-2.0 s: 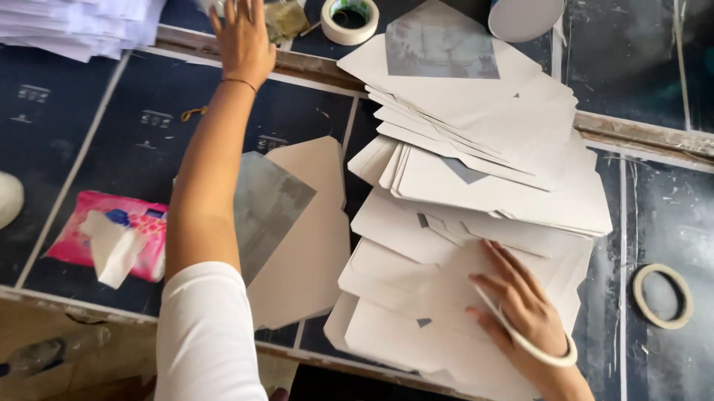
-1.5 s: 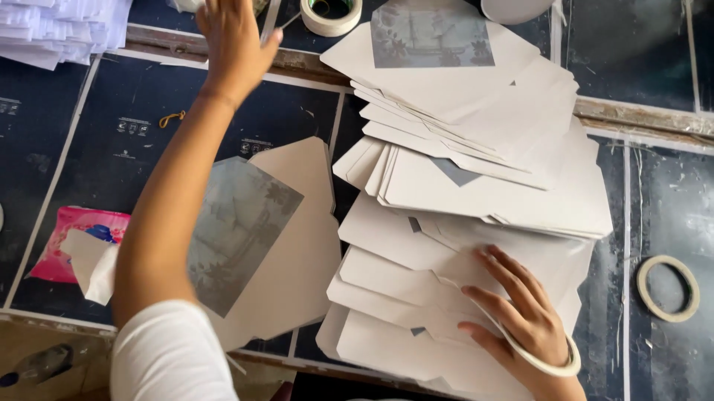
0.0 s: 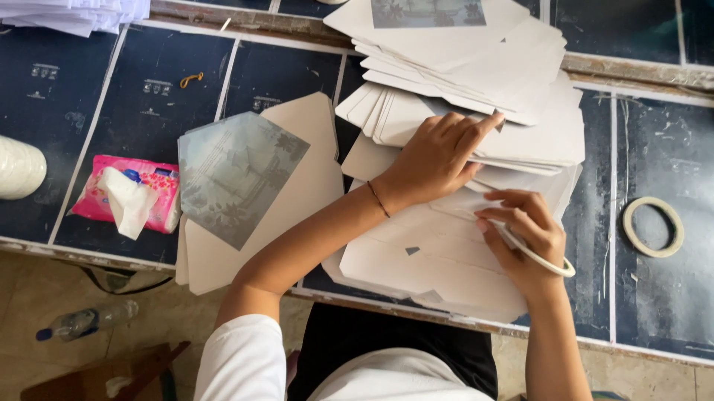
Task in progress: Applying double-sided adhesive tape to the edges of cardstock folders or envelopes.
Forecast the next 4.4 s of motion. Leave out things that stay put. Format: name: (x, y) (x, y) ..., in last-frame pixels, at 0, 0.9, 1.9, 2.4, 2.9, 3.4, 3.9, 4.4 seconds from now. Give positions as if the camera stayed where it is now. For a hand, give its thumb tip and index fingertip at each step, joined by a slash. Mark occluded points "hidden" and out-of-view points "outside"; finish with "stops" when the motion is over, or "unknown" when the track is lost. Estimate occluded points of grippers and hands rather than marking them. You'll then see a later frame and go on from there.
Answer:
thin white double-sided tape roll: (533, 252) (523, 343) (598, 353) (625, 371) (577, 325) (575, 355) (521, 347) (569, 334)
small metal cutter blade: (499, 120) (422, 216) (431, 214) (495, 229) (497, 266) (512, 262) (436, 209) (452, 245)
blue printed envelope blank with white back: hidden hidden hidden hidden hidden hidden (447, 279) (462, 282)
white cardstock envelope blank: hidden (425, 284) (425, 284) (395, 234) (431, 226) (441, 225) (454, 224) (454, 224)
left hand: (476, 163)/(497, 118) (436, 278)/(419, 213) (456, 293)/(435, 213) (470, 256)/(503, 231) (473, 266)/(501, 262) (474, 263)/(512, 254) (441, 278)/(433, 207) (440, 302)/(452, 240)
right hand: (483, 216)/(481, 214) (468, 297)/(472, 301) (532, 299)/(549, 311) (553, 303)/(574, 311) (528, 271)/(529, 273) (529, 301)/(531, 299) (459, 303)/(465, 301) (484, 299)/(493, 286)

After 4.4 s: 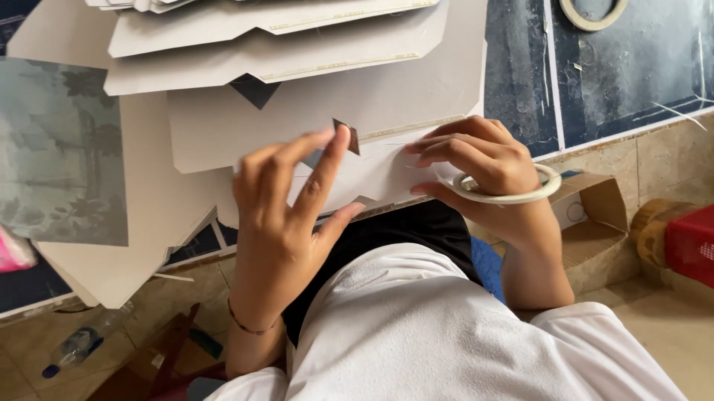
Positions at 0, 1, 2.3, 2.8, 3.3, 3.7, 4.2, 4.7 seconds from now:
thin white double-sided tape roll: (508, 184) (580, 66) (619, 214) (592, 290) (605, 262) (535, 242) (469, 231) (532, 215)
small metal cutter blade: (348, 137) hidden hidden hidden hidden (341, 137) (345, 128) (392, 117)
blue printed envelope blank with white back: (374, 178) (361, 78) (642, 157) (688, 251) (573, 243) stops
left hand: (367, 204)/(336, 137) (301, 96)/outside unknown
right hand: (409, 183)/(415, 163) (427, 38)/outside (613, 171)/(647, 177) (604, 268)/(600, 273) (624, 239)/(613, 243) (486, 193)/(480, 188) (395, 198)/(396, 200) (451, 181)/(460, 174)

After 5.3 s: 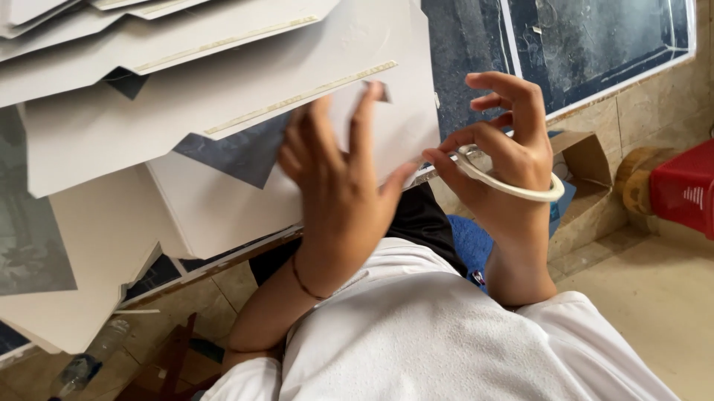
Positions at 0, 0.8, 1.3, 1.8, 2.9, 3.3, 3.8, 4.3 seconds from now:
thin white double-sided tape roll: (509, 174) (481, 158) (465, 157) (472, 171) (418, 226) (520, 168) (524, 190) (488, 177)
small metal cutter blade: (379, 91) (326, 78) (348, 108) (368, 136) (275, 114) (277, 115) (404, 94) (373, 144)
white cardstock envelope blank: (290, 178) (242, 51) (267, 84) (247, 108) (253, 118) stops
white cardstock envelope blank: hidden hidden hidden (307, 188) (307, 188) (307, 188) (279, 204) (252, 176)
left hand: (419, 173)/(373, 94) (309, 121)/(315, 86) (323, 172)/(330, 142) (346, 158)/(372, 133) (333, 202)/(263, 116) (336, 206)/(272, 116) (418, 163)/(385, 92) (350, 152)/(376, 131)
right hand: (427, 144)/(449, 151) (408, 118)/(406, 118) (394, 117)/(400, 108) (401, 129)/(399, 128) (342, 201)/(343, 200) (434, 142)/(457, 142) (435, 149)/(460, 153) (418, 140)/(421, 142)

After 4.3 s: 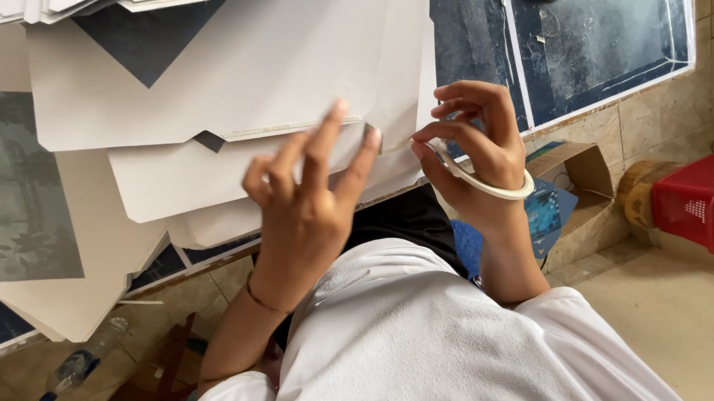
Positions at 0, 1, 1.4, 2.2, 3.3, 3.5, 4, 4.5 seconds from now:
thin white double-sided tape roll: (484, 173) (411, 220) (446, 218) (519, 188) (470, 166) (461, 192) (408, 215) (511, 176)
small metal cutter blade: (374, 138) (279, 106) (270, 95) (362, 104) (373, 132) (387, 119) hidden hidden
white cardstock envelope blank: (257, 167) (295, 155) (295, 155) hidden hidden hidden hidden hidden
white cardstock envelope blank: hidden (299, 196) (299, 196) (300, 203) (262, 163) (261, 161) (298, 147) (298, 147)
left hand: (351, 147)/(377, 125) (324, 189)/(269, 109) (335, 192)/(262, 96) (302, 128)/(354, 105) (351, 149)/(376, 127) (370, 142)/(391, 118) (321, 188)/(280, 132) (334, 196)/(263, 139)
right hand: (418, 135)/(420, 138) (336, 194)/(337, 197) (368, 198)/(369, 163) (430, 153)/(452, 148) (405, 125)/(408, 127) (403, 150)/(401, 152) (336, 192)/(341, 193) (420, 155)/(440, 153)

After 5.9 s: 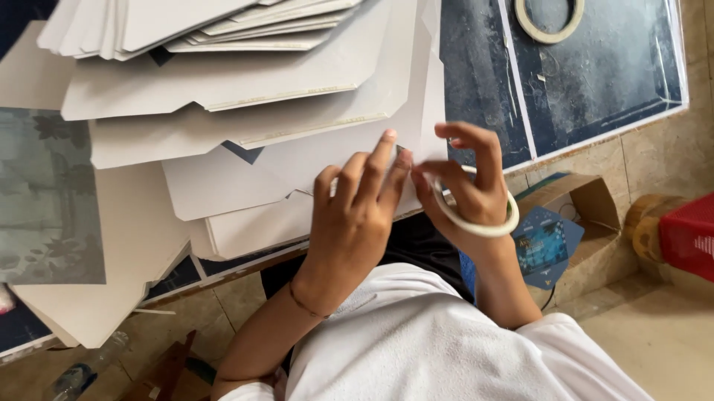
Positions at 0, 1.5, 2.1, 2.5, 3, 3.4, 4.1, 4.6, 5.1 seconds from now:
thin white double-sided tape roll: (474, 204) (453, 242) (447, 233) (508, 200) (517, 199) (507, 206) (479, 201) (419, 245) (491, 217)
small metal cutter blade: (404, 156) (275, 163) (265, 137) (278, 131) (403, 146) (403, 150) (402, 157) (317, 157) (314, 158)
white cardstock envelope blank: hidden (319, 213) (319, 213) (319, 213) (301, 224) (323, 208) (286, 187) (295, 180) (295, 180)
left hand: (391, 180)/(408, 153) (337, 202)/(261, 170) (357, 215)/(258, 143) (358, 205)/(275, 131) (379, 191)/(397, 153) (279, 174)/(326, 125) (387, 172)/(405, 153) (333, 209)/(305, 158) (338, 216)/(308, 160)
right hand: (423, 172)/(421, 171) (382, 220)/(396, 213) (379, 212)/(386, 194) (435, 176)/(454, 181) (446, 163)/(467, 169) (428, 168)/(450, 168) (422, 168)/(423, 172) (348, 224)/(352, 225) (411, 194)/(426, 188)

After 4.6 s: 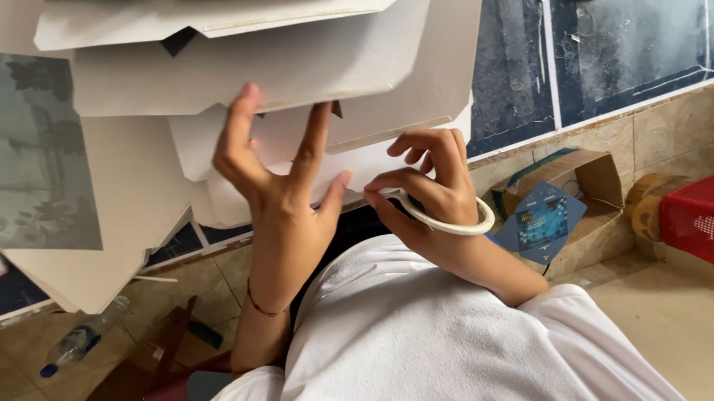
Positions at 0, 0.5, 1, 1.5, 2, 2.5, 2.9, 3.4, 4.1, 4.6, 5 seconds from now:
thin white double-sided tape roll: (446, 209) (527, 181) (549, 173) (505, 146) (501, 150) (505, 153) (501, 161) (469, 215) (501, 205) (540, 175) (553, 179)
small metal cutter blade: (336, 109) (332, 111) (351, 101) (375, 89) (406, 73) (413, 105) (418, 124) (335, 96) (338, 97) (398, 92) (376, 82)
white cardstock envelope blank: (329, 167) (329, 167) (323, 183) (283, 124) (273, 107) (297, 119) stops
left hand: (349, 170)/(326, 107) (354, 178)/(327, 111) (451, 165)/(391, 88) (353, 128)/(368, 84) (397, 112)/(390, 109) (410, 170)/(390, 116) (431, 172)/(420, 119) (348, 153)/(336, 96) (355, 186)/(333, 98) (405, 166)/(396, 84) (326, 117)/(369, 83)
right hand: (369, 185)/(373, 186) (438, 154)/(455, 148) (473, 135)/(489, 141) (432, 115)/(444, 115) (439, 113)/(440, 116) (445, 115)/(444, 112) (446, 121)/(442, 127) (393, 185)/(394, 179) (420, 163)/(424, 160) (457, 143)/(481, 148) (462, 134)/(487, 133)

